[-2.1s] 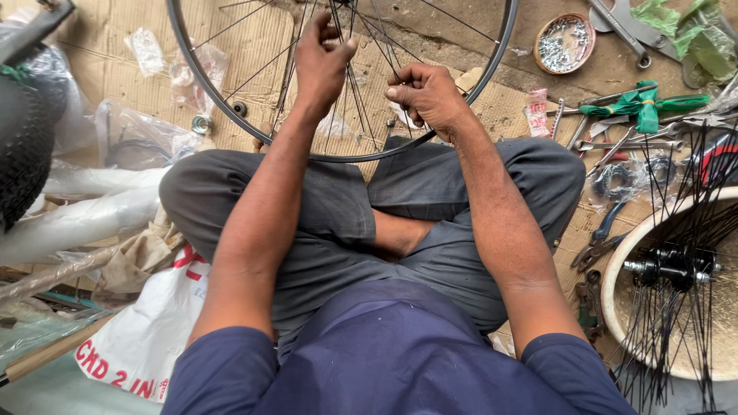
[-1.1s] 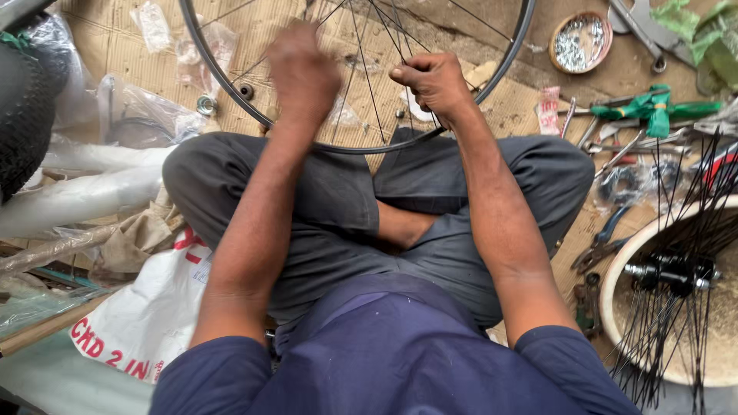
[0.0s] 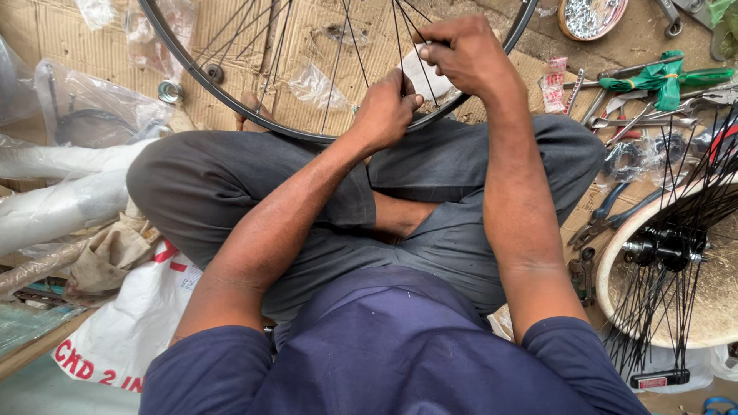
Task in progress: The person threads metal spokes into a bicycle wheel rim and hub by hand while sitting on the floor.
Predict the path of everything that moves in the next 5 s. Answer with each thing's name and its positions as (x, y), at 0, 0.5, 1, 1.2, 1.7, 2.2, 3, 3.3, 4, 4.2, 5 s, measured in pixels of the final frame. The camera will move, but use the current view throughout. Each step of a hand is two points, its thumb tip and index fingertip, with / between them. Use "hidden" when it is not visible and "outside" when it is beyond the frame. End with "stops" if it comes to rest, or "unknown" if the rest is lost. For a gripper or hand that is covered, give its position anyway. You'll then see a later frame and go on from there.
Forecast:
bicycle wheel with gray rim and black spokes: (340, 46) (346, 42) (330, 30) (333, 36) (345, 31) (338, 31) (335, 45) (331, 46) (341, 61) stops
handful of silver spoke nipples: hidden hidden hidden hidden hidden (623, 6) (644, 59) (501, 98) (455, 143) stops
left hand: (418, 96)/(405, 96) (427, 84)/(416, 88) (430, 79)/(420, 85) (430, 83)/(420, 90) (430, 88)/(418, 93) (429, 83)/(422, 92) (430, 81)/(420, 85) (424, 77)/(416, 85) (435, 91)/(426, 88) stops
right hand: (422, 49)/(421, 34) (427, 38)/(425, 23) (593, 5)/outside (574, 24)/(572, 2) (581, 22)/(572, 3) outside (664, 36)/(660, 39) (514, 89)/(504, 87) (429, 131)/(440, 130) (428, 131)/(439, 130) (423, 130)/(437, 132)

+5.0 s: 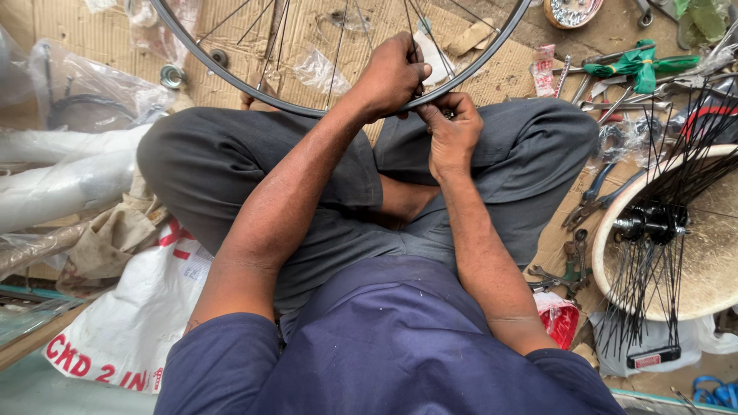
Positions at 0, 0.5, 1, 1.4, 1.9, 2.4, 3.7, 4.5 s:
bicycle wheel with gray rim and black spokes: (339, 38) (338, 36) (339, 13) (347, 12) (341, 17) (334, 17) (335, 20) (327, 51)
handful of silver spoke nipples: (447, 113) (448, 106) (450, 99) (451, 97) (450, 98) (448, 99) (444, 101) (447, 105)
left hand: (427, 65)/(417, 63) (424, 65)/(414, 69) (430, 74)/(413, 74) (436, 75)/(415, 81) (432, 76)/(421, 77) (434, 75)/(410, 83) (428, 74)/(406, 81) (393, 73)/(390, 66)
right hand: (421, 103)/(434, 105) (419, 101)/(429, 102) (423, 96)/(434, 92) (426, 98)/(438, 92) (425, 97)/(435, 91) (422, 99)/(431, 94) (418, 102)/(423, 98) (456, 96)/(454, 84)

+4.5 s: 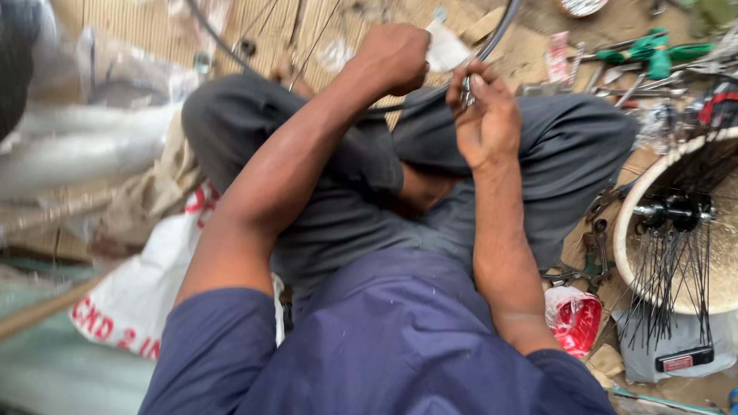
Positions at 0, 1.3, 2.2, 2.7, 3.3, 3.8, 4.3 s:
bicycle wheel with gray rim and black spokes: (352, 37) (352, 21) (347, 23) (347, 23) (348, 20) (348, 22) (352, 11)
left hand: (414, 62)/(412, 55) (450, 55)/(440, 62) (443, 62)/(436, 72) (446, 62)/(439, 74) (447, 64)/(431, 73) (442, 73)/(431, 77) (448, 73)/(430, 80)
right hand: (476, 83)/(474, 71) (455, 93)/(457, 87) (440, 85)/(451, 84) (448, 85)/(450, 81) (447, 86)/(450, 85) (443, 92)/(447, 91) (447, 92)/(450, 91)

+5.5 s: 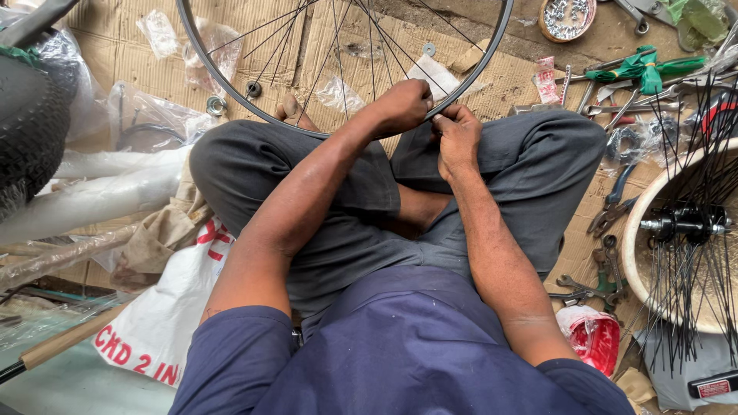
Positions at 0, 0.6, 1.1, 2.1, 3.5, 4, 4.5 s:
bicycle wheel with gray rim and black spokes: (345, 46) (346, 38) (345, 46) (333, 34) hidden (324, 19) (319, 13)
handful of silver spoke nipples: hidden (443, 126) (439, 132) (394, 141) (447, 115) (434, 118) (428, 114)
left hand: (432, 104)/(424, 105) (431, 95)/(423, 100) outside outside unknown
right hand: (435, 117)/(440, 117) (444, 103)/(458, 95) (436, 109)/(438, 108) (388, 121)/(384, 110) (455, 85)/(446, 89) (436, 92)/(430, 93) (428, 88)/(424, 90)

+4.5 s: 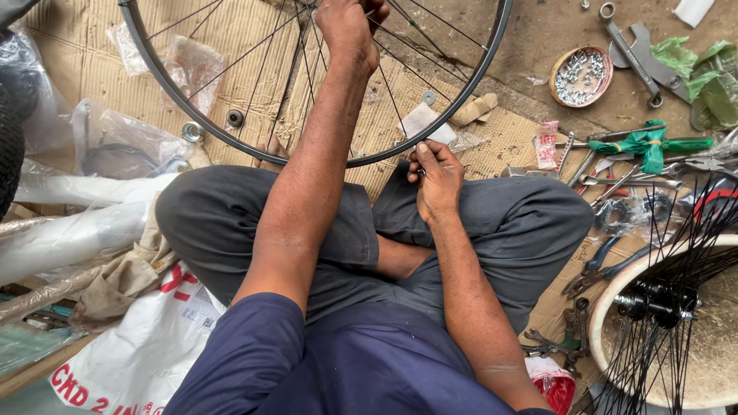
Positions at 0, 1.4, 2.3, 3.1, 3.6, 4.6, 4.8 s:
bicycle wheel with gray rim and black spokes: (316, 58) (329, 74) (326, 95) (323, 78) (319, 66) (314, 55) (316, 54)
handful of silver spoke nipples: (420, 172) hidden (430, 161) (428, 153) stops
left hand: outside (400, 132)/(385, 127) (413, 124)/(400, 125) (410, 135)/(396, 137) (409, 133)/(402, 130) (411, 133)/(401, 136) (413, 130)/(397, 135)
right hand: (422, 146)/(419, 147) (412, 158)/(409, 154) (407, 151)/(414, 152) stops

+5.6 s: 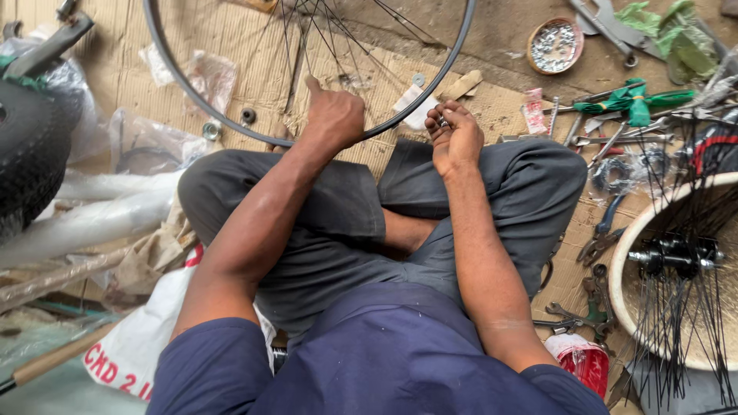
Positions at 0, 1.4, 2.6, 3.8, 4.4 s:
bicycle wheel with gray rim and black spokes: (309, 51) (306, 68) (313, 68) (315, 65) (314, 61)
handful of silver spoke nipples: (442, 121) hidden (419, 123) stops
left hand: (349, 115)/(345, 126) (393, 99)/(390, 109) (393, 102)/(389, 109) (394, 105)/(394, 114) (395, 103)/(396, 111)
right hand: (444, 111)/(443, 104) (404, 132)/(402, 124) (395, 122)/(404, 120) stops

